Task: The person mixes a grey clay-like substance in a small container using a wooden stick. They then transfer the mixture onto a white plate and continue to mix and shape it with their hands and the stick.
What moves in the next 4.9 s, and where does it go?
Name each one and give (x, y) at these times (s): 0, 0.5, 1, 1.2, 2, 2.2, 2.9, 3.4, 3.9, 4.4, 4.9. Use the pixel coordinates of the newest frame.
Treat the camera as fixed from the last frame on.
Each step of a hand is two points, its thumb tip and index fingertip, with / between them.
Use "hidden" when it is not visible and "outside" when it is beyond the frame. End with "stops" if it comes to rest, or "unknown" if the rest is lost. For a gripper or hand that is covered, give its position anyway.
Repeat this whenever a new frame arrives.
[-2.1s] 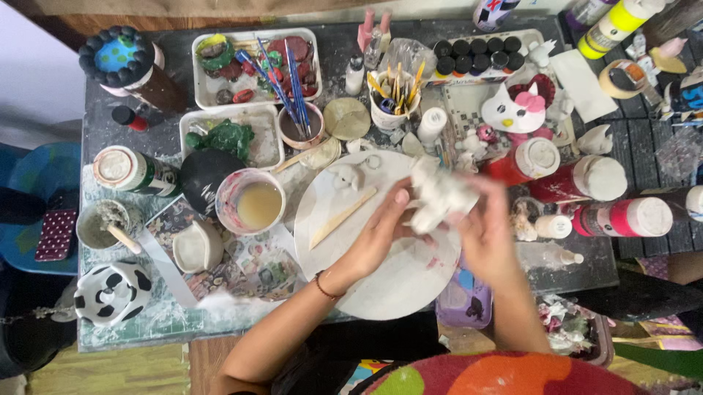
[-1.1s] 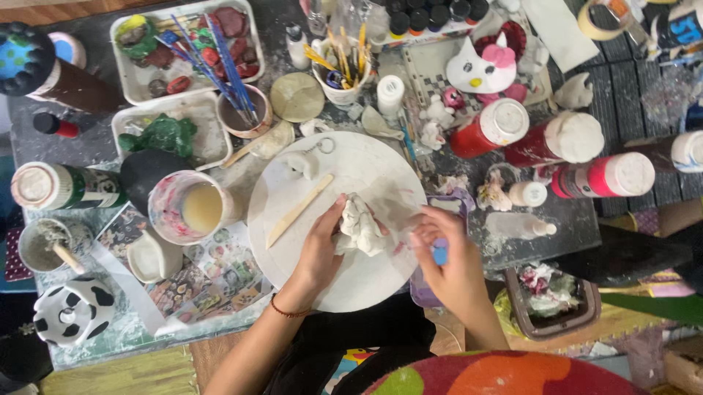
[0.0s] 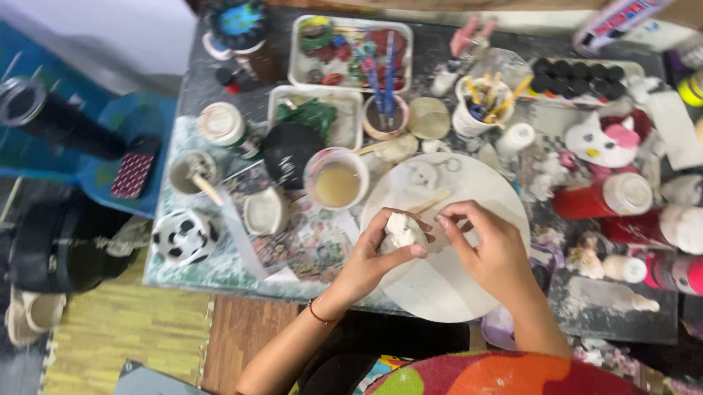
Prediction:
crumpled white tissue: (403, 233) (400, 241) (480, 246) (506, 256) (419, 252) (370, 241) (351, 167) (492, 248) (495, 233) stops
small cup of grey clay: (193, 172) (193, 172) (193, 172) (193, 172) (193, 172) (193, 172) (257, 138) (405, 250) (457, 267) stops
wooden mixing stick: (208, 190) (208, 190) (208, 190) (208, 190) (208, 190) (208, 190) (275, 158) (422, 290) (467, 298) (508, 282) (491, 303)
left hand: (418, 252)/(416, 224) (412, 264)/(412, 217) (477, 279)/(486, 227) (496, 272)/(506, 236) (394, 264)/(411, 210) (352, 259)/(370, 198) (285, 161)/(248, 116) (417, 293)/(388, 210) (452, 303)/(445, 237) (455, 310)/(447, 243) (444, 311)/(451, 243)
right hand: (444, 223)/(448, 214) (448, 235)/(452, 220) (658, 317)/(644, 331) outside (411, 279)/(429, 226) (373, 252)/(379, 213) (352, 169)/(368, 129) (494, 249)/(509, 226) (470, 318)/(472, 307) (513, 287)/(505, 288) (501, 324)/(496, 322)

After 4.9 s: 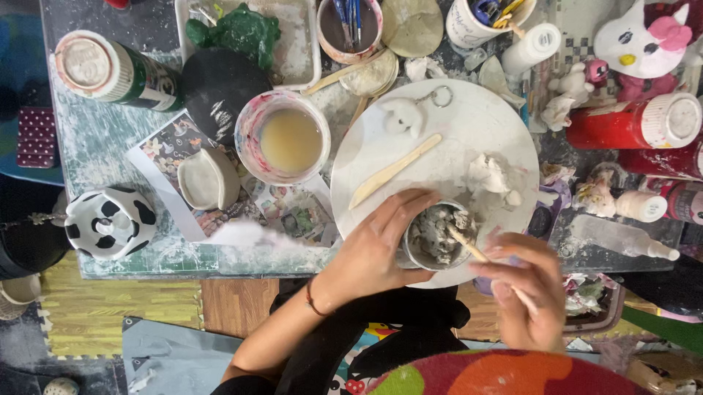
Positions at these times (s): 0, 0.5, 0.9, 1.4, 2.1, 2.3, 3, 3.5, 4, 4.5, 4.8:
wooden mixing stick: (487, 263) (468, 263) (454, 247) (438, 241) (458, 247) (453, 246) (448, 239) (457, 236) (456, 236) (459, 240) (452, 240)
left hand: (431, 273)/(434, 195) (425, 270)/(441, 192) (428, 274)/(439, 190) (428, 278)/(439, 193) (443, 267)/(420, 195) (447, 264)/(420, 198) (446, 266)/(418, 196) (444, 264)/(416, 194) stops
right hand: (497, 283)/(493, 281) (504, 338)/(502, 338) (601, 278)/(536, 287) (524, 261)/(497, 281) (590, 223)/(541, 250) (564, 248)/(528, 259) (549, 254)/(525, 253) (586, 231)/(543, 242) (579, 226)/(537, 240) (587, 245)/(544, 249) (576, 241)/(534, 249)

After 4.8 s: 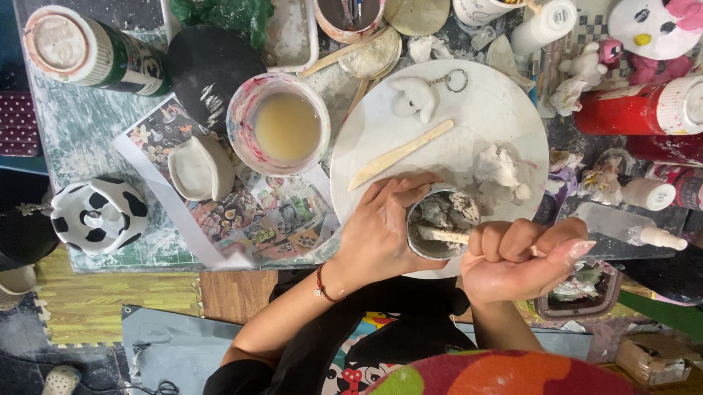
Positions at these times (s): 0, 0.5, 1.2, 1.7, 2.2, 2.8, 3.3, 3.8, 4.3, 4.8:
small cup of grey clay: (443, 223) (433, 232) (342, 252) (333, 237) (338, 243) (336, 244) (339, 240) stops
wooden mixing stick: (458, 238) (467, 243) (352, 307) (329, 289) (345, 274) (318, 299) (334, 282) (332, 286) (336, 276) (322, 290)
left hand: (446, 255)/(419, 185) (437, 265)/(420, 200) (375, 268)/(307, 249) (367, 250)/(295, 231) (370, 255)/(301, 241) (370, 257)/(298, 239) (372, 255)/(302, 236) (372, 258)/(302, 238) (372, 256)/(300, 238) (371, 250)/(297, 232)
right hand: (589, 239)/(542, 245) (611, 267)/(558, 264) (377, 329)/(371, 316) (378, 356)/(390, 323) (433, 315)/(415, 295) (398, 362)/(385, 317) (425, 336)/(402, 303) (422, 326)/(400, 298) (421, 303)/(405, 287) (374, 315)/(383, 295)

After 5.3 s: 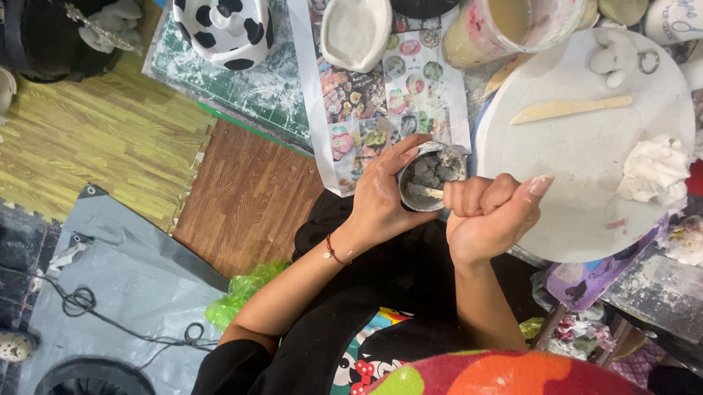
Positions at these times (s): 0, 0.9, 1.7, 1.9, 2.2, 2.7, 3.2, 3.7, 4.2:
right hand: (554, 179)/(503, 215) (557, 210)/(504, 228) (553, 213)/(496, 231) (544, 226)/(491, 242) (550, 217)/(497, 231) (508, 220)/(467, 229) (559, 213)/(495, 229) (524, 202)/(482, 223) (526, 215)/(485, 225)

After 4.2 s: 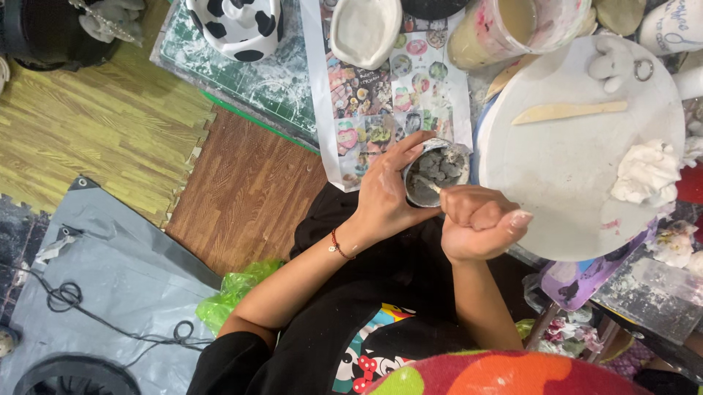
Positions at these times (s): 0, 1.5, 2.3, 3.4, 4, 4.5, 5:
right hand: (529, 213)/(488, 224) (526, 221)/(490, 230) (529, 212)/(492, 229) (526, 228)/(488, 235) (513, 254)/(471, 251) (521, 251)/(482, 253) (529, 244)/(485, 242)

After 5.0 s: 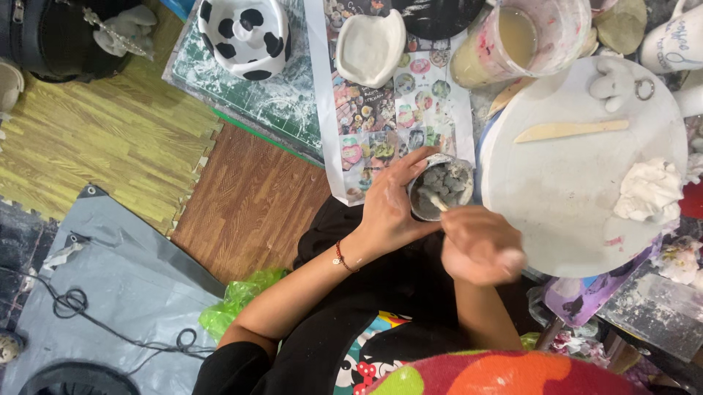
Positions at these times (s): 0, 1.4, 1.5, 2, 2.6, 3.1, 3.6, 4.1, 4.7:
wooden mixing stick: (440, 204) (438, 202) (451, 204) (442, 202) (464, 211) (442, 203) (437, 199) (443, 202) (439, 192)
left hand: (453, 219)/(422, 160) (452, 216)/(420, 164) (450, 216)/(420, 164) (453, 210)/(415, 169) (451, 210)/(414, 169) (449, 222)/(438, 151) (453, 219)/(431, 147) (454, 216)/(431, 144) (446, 209)/(414, 154)
right hand: (528, 257)/(486, 254) (537, 223)/(497, 242) (556, 226)/(503, 243) (542, 211)/(498, 235) (572, 267)/(515, 273) (487, 255)/(461, 243) (486, 251)/(460, 246) (512, 252)/(466, 246) (502, 216)/(470, 235)

